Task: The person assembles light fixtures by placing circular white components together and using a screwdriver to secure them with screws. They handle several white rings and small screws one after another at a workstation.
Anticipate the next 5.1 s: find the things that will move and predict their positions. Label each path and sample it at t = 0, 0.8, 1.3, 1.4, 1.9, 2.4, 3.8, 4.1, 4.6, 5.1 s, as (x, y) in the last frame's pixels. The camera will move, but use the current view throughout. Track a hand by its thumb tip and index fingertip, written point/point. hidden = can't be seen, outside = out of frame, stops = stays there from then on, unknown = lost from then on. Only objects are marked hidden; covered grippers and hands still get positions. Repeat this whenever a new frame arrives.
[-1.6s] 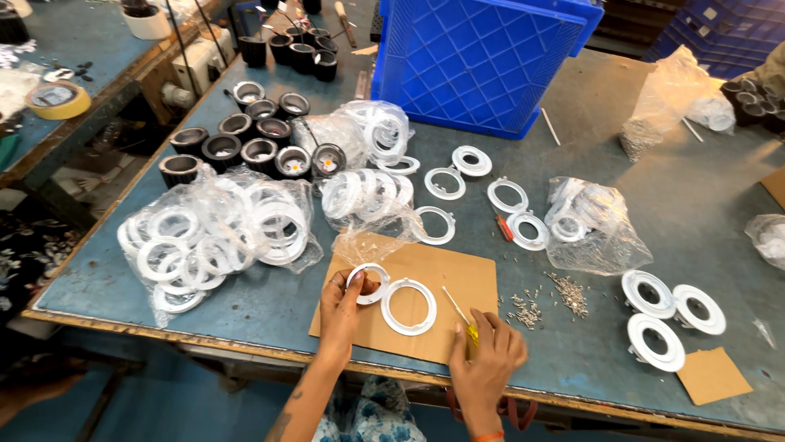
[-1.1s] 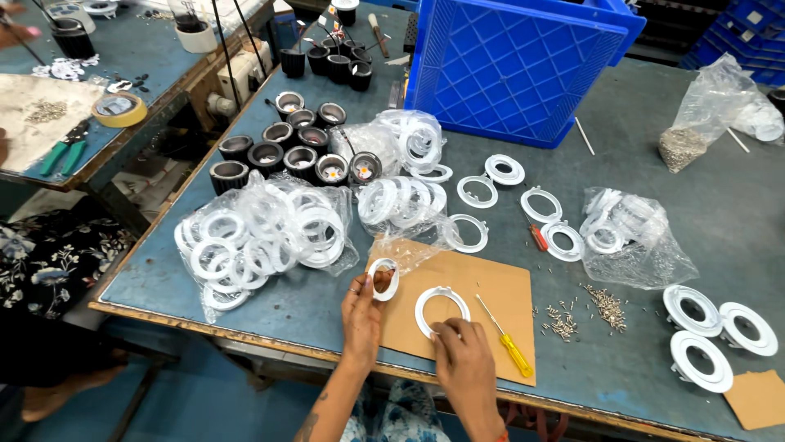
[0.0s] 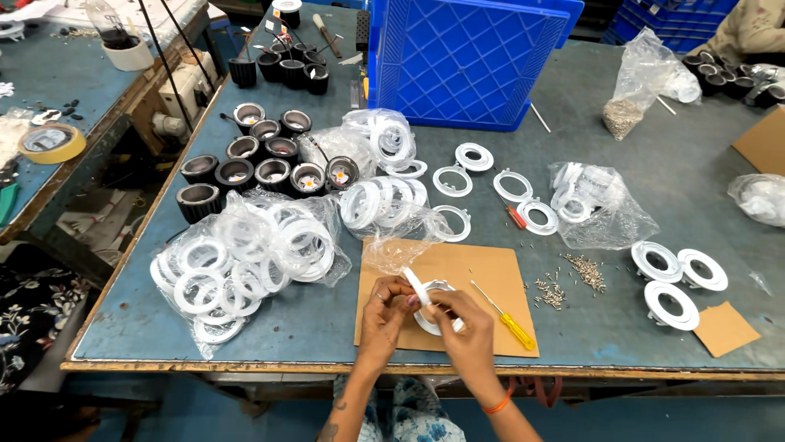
small white inner ring: (416, 287) (441, 302) (441, 305) (441, 306) (439, 309) (434, 313) (436, 314) (442, 317) (440, 313) (443, 311)
yellow-handled screwdriver: (504, 317) (504, 317) (504, 317) (504, 317) (499, 312) (499, 325) (494, 314) (515, 322) (504, 351) (504, 301)
left hand: (414, 299)/(413, 296) (448, 330)/(427, 269) (453, 332)/(429, 275) (455, 335)/(431, 279) (443, 344)/(436, 282) (436, 341)/(440, 299) (441, 340)/(435, 289) (439, 348)/(442, 311) (441, 342)/(444, 331) (447, 317)/(449, 301)
right hand: (433, 308)/(430, 296) (457, 333)/(444, 316) (472, 327)/(452, 309) (479, 318)/(463, 303) (487, 316)/(496, 297) (493, 323)/(499, 308) (494, 317)/(497, 306) (516, 325)/(517, 317) (502, 352)/(502, 339) (507, 300)/(506, 294)

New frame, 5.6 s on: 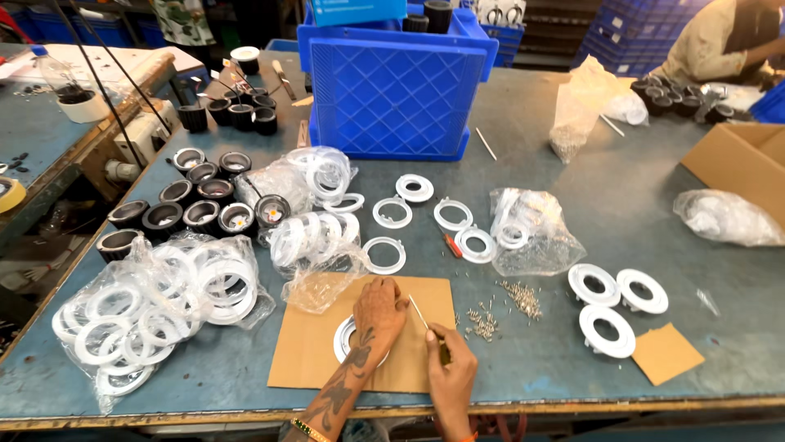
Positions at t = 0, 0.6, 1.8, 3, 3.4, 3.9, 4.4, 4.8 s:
yellow-handled screwdriver: (430, 331) (433, 331) (365, 388) (380, 406) (387, 418) stops
small metal screw: (406, 298) (393, 307) (339, 357) (345, 370) (354, 376) (372, 371) (369, 367) (369, 365)
left hand: (406, 301)/(397, 297) (398, 303)/(392, 299) (332, 357)/(330, 339) (338, 370)/(346, 353) (344, 380)/(345, 343) (358, 369)/(363, 350) stops
right hand: (432, 334)/(433, 327) (436, 336)/(438, 329) (367, 394)/(364, 381) (388, 396)/(374, 400) (396, 406)/(379, 410) (393, 430)/(395, 403) (391, 428)/(392, 399) (390, 427)/(390, 398)

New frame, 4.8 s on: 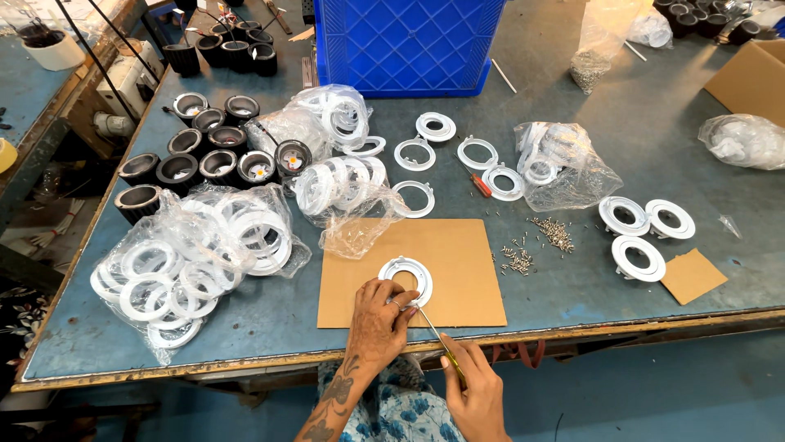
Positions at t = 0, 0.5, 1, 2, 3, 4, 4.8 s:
yellow-handled screwdriver: (445, 349) (448, 342) (445, 350) (447, 351) (450, 348) (531, 270) (528, 276)
left hand: (413, 310)/(416, 295) (412, 311)/(417, 295) (413, 311)/(417, 295) (413, 311)/(418, 299) (415, 312)/(419, 299) (429, 309)/(383, 258) (421, 296)/(401, 232)
right hand: (446, 360)/(444, 335) (452, 357)/(447, 332) (440, 352)/(446, 338) (440, 351)/(448, 336) (445, 350)/(448, 334) (527, 268)/(527, 268) (524, 271)/(524, 270)

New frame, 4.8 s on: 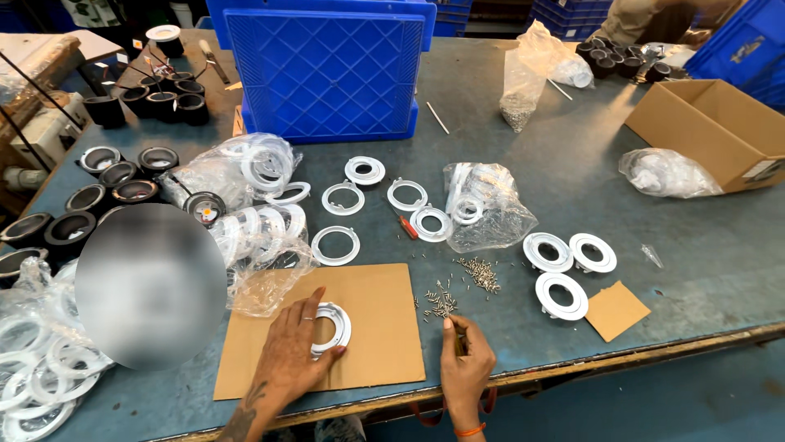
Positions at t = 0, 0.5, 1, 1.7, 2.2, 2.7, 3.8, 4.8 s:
small white inner ring: (323, 329) (333, 316) stops
white outer ring with tabs: (323, 330) (333, 318) stops
yellow-handled screwdriver: (454, 325) (455, 328) (456, 323) (464, 323) (468, 332) (421, 357) (332, 395) (337, 392)
small metal screw: hidden hidden hidden (420, 267) (338, 285) (298, 348) (303, 361) (304, 359)
left hand: (343, 352)/(320, 283) (372, 321)/(386, 281) (431, 308)/(438, 294) (427, 272)/(428, 264) (331, 295)/(332, 281) (303, 347)/(298, 343) (299, 360)/(300, 357) (301, 358)/(301, 355)
right hand: (448, 320)/(452, 318) (449, 319)/(451, 319) (454, 319)/(457, 317) (462, 317)/(463, 318) (461, 325)/(463, 324) (410, 347)/(415, 338) (333, 398)/(329, 384) (334, 396)/(332, 383)

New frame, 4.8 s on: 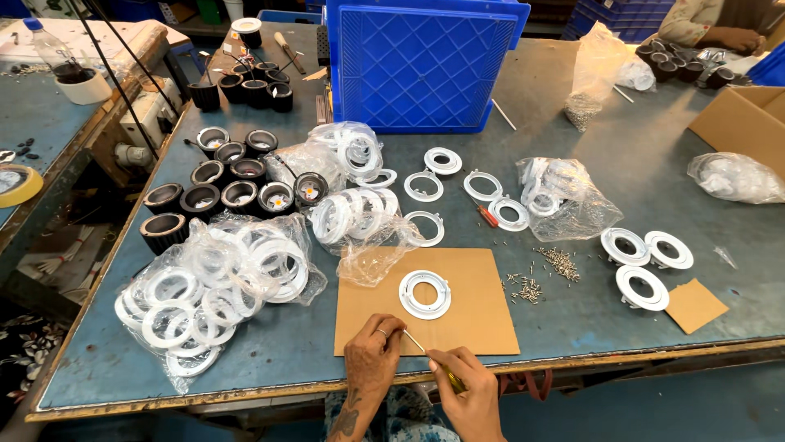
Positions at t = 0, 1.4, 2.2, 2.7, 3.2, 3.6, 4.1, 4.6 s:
small white inner ring: (424, 293) (424, 293) (419, 304) stops
white outer ring with tabs: (424, 295) (424, 295) (419, 306) stops
yellow-handled screwdriver: (437, 361) (495, 314) (488, 312) (464, 359) (459, 371) (456, 367) (454, 370) (454, 377)
small metal screw: (404, 330) (474, 277) (469, 275) (436, 329) (431, 335) stops
left hand: (400, 329)/(400, 326) (408, 322)/(391, 290) (419, 326)/(429, 284) (420, 333)/(422, 315) (417, 335)/(424, 320) stops
right hand: (435, 364)/(431, 353) (491, 314)/(487, 305) (487, 312)/(487, 303) (465, 362)/(463, 350) (458, 373)/(457, 360) (456, 370)/(455, 357) (452, 375)/(455, 361) (448, 378)/(457, 371)

